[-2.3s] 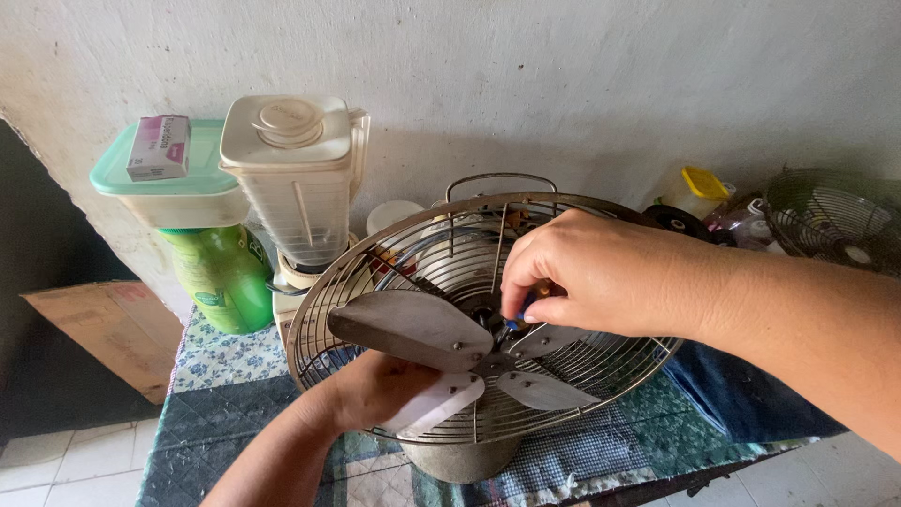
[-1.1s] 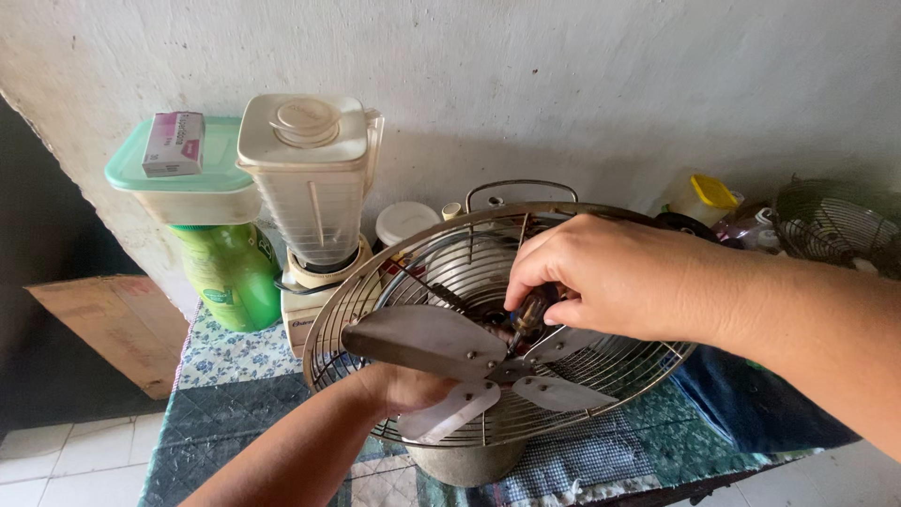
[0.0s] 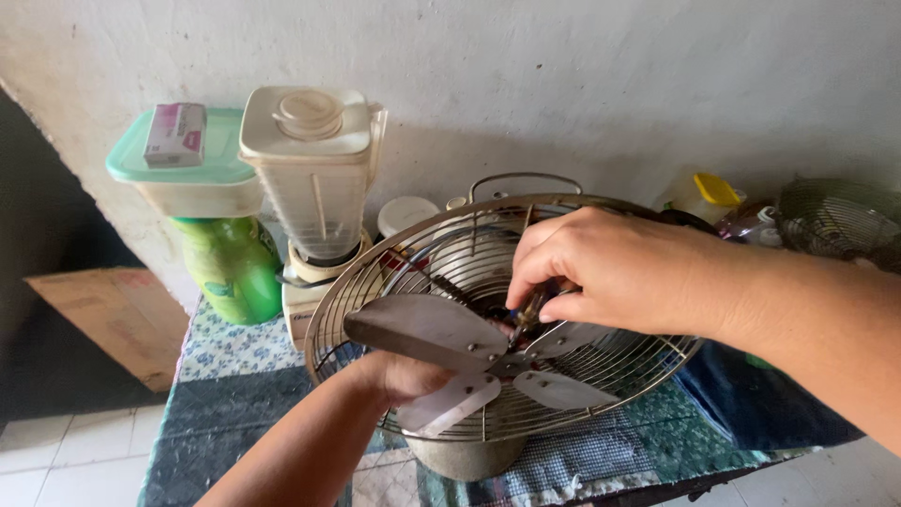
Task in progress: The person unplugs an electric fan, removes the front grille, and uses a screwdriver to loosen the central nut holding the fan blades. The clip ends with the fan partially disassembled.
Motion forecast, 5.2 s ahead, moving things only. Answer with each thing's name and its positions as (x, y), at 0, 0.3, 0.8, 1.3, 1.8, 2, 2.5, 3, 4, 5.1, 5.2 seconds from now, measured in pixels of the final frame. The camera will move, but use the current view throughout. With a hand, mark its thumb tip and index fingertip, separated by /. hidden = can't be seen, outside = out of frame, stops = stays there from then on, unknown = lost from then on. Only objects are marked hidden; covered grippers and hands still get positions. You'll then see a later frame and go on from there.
left hand: (501, 357)/(511, 352) (503, 366)/(516, 362) (506, 368)/(520, 356) (503, 367)/(520, 358) (498, 361)/(516, 350) (500, 371)/(511, 367) (503, 351)/(518, 355) (500, 365)/(517, 353) (489, 383)/(516, 351) (499, 382)/(526, 347) (499, 382)/(524, 349)
right hand: (534, 323)/(503, 309) (541, 322)/(513, 290) (536, 313)/(521, 300) (533, 320)/(521, 292) (534, 318)/(523, 305) (545, 316)/(518, 292) (530, 317)/(519, 304) (533, 317)/(513, 302) (542, 325)/(525, 306) (550, 327)/(539, 320) (552, 327)/(540, 325)

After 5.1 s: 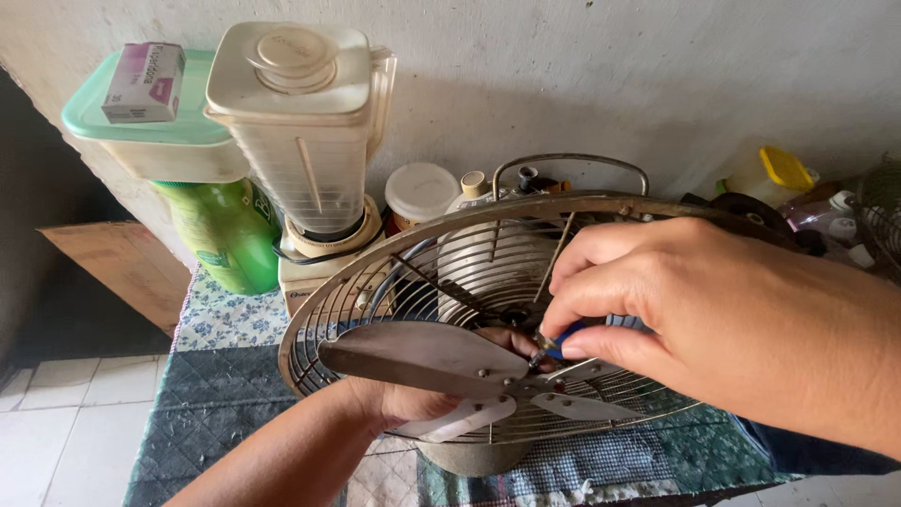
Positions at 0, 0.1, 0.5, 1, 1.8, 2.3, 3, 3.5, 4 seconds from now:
stubby blue and amber screwdriver: (553, 344) (554, 345) (558, 327) (560, 333) (560, 324) (558, 326) (557, 330) (542, 343) (556, 334)
left hand: (504, 411)/(540, 365) (504, 409)/(538, 366) (500, 404)/(532, 362) (495, 402)/(528, 362) (483, 390)/(529, 359) (489, 393)/(529, 363) (499, 390)/(532, 356) (498, 390)/(527, 367) (496, 394)/(521, 372)
right hand: (571, 359)/(558, 345) (575, 359)/(559, 351) (590, 349)/(560, 303) (571, 362)/(554, 341) (571, 347)/(548, 312) (578, 336)/(553, 311) (567, 344)/(545, 335) (573, 350)/(544, 336) (573, 357)/(554, 335)

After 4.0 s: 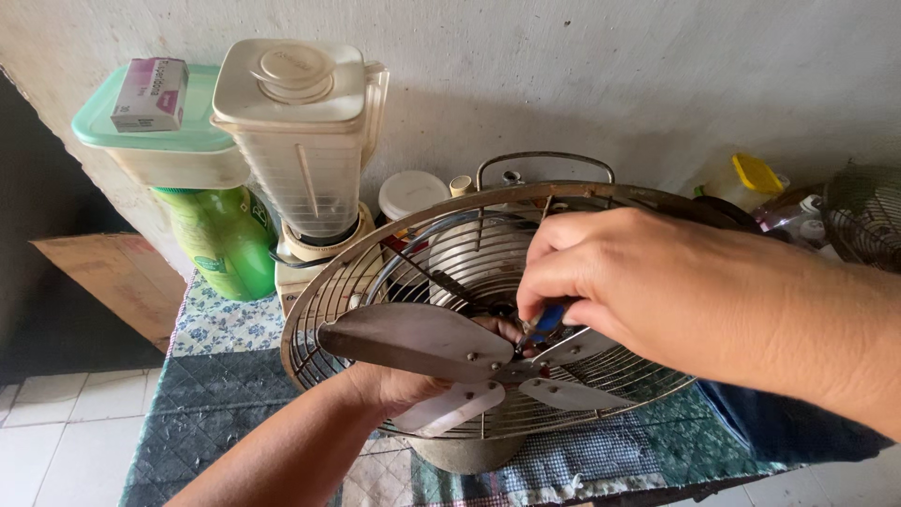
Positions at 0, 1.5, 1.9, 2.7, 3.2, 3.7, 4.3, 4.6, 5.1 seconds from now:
left hand: (488, 380)/(512, 363) (490, 384)/(510, 369) (493, 382)/(510, 362) (492, 373)/(516, 348) (493, 373)/(512, 359) (465, 375)/(510, 351) (487, 373)/(507, 355) (470, 374)/(510, 348) (480, 374)/(506, 364)
right hand: (557, 340)/(541, 323) (554, 345)/(542, 334) (552, 342)/(502, 307) (540, 338)/(513, 316) (542, 343)/(521, 331) (538, 339)/(518, 328) (551, 348)/(516, 329) (536, 332)/(511, 313) (548, 338)/(508, 310)

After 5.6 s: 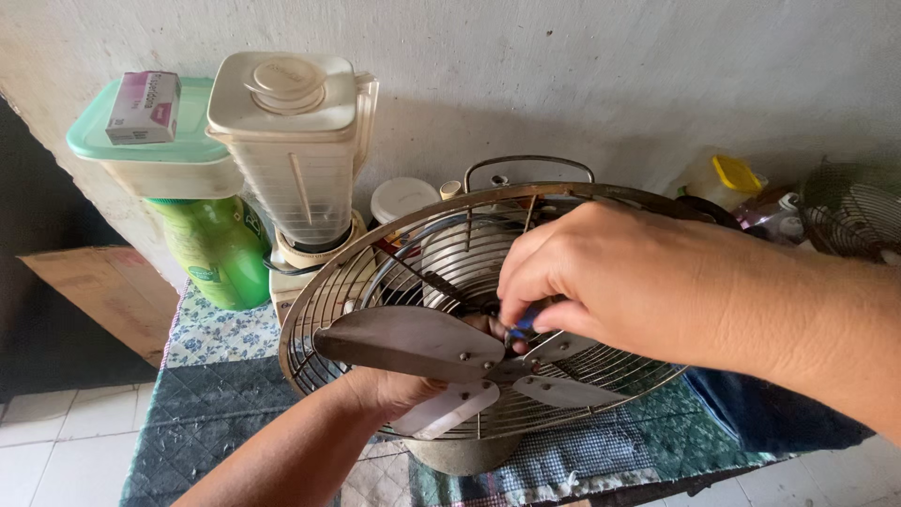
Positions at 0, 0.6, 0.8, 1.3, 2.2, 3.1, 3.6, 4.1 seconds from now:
metal electric fan: (483, 323) (481, 322) (478, 323) (479, 315) (494, 345) stops
stubby blue and amber screwdriver: (522, 324) (528, 314) (528, 320) (538, 318) (630, 449) outside outside (346, 494)
small metal screw: hidden hidden hidden hidden hidden (650, 503) (326, 466) (307, 447)
left hand: (482, 373)/(512, 348) (485, 356)/(498, 361) (481, 380)/(491, 358) (418, 366)/(420, 350) (437, 434)/(458, 411) outside (311, 499)/(326, 474) (281, 480)/(297, 458)
right hand: (523, 340)/(505, 325) (540, 332)/(514, 312) (545, 337)/(520, 317) (565, 340)/(534, 314) (685, 461)/(651, 413) outside/(636, 502) outside (295, 501)/(299, 481)

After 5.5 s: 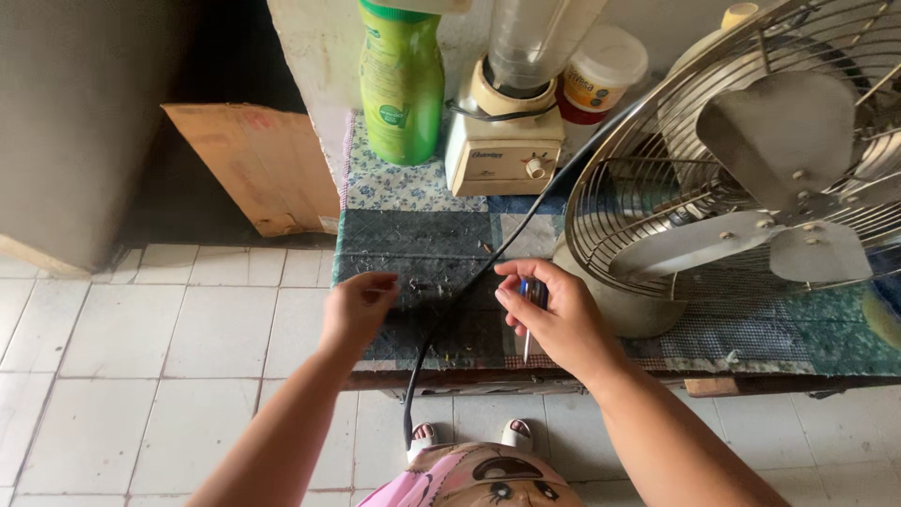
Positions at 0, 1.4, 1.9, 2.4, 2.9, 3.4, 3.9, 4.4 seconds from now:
metal electric fan: (760, 176) (760, 176) (760, 176) (805, 160) (800, 167) (789, 173) stops
stubby blue and amber screwdriver: (532, 299) (860, 325) (709, 307) hidden hidden hidden hidden hidden
left hand: (396, 289)/(397, 276) (715, 265)/(717, 239) (706, 242)/(696, 209) (738, 240)/(717, 206) (741, 235)/(721, 204) (750, 233)/(735, 204) (753, 234)/(747, 214) (751, 245)/(744, 220)
right hand: (501, 296)/(495, 275) (835, 326)/(865, 295) (697, 294)/(711, 290) (849, 316)/(854, 300) (807, 236)/(848, 216) (752, 234)/(762, 228) (761, 230)/(760, 228) (760, 241)/(760, 245)

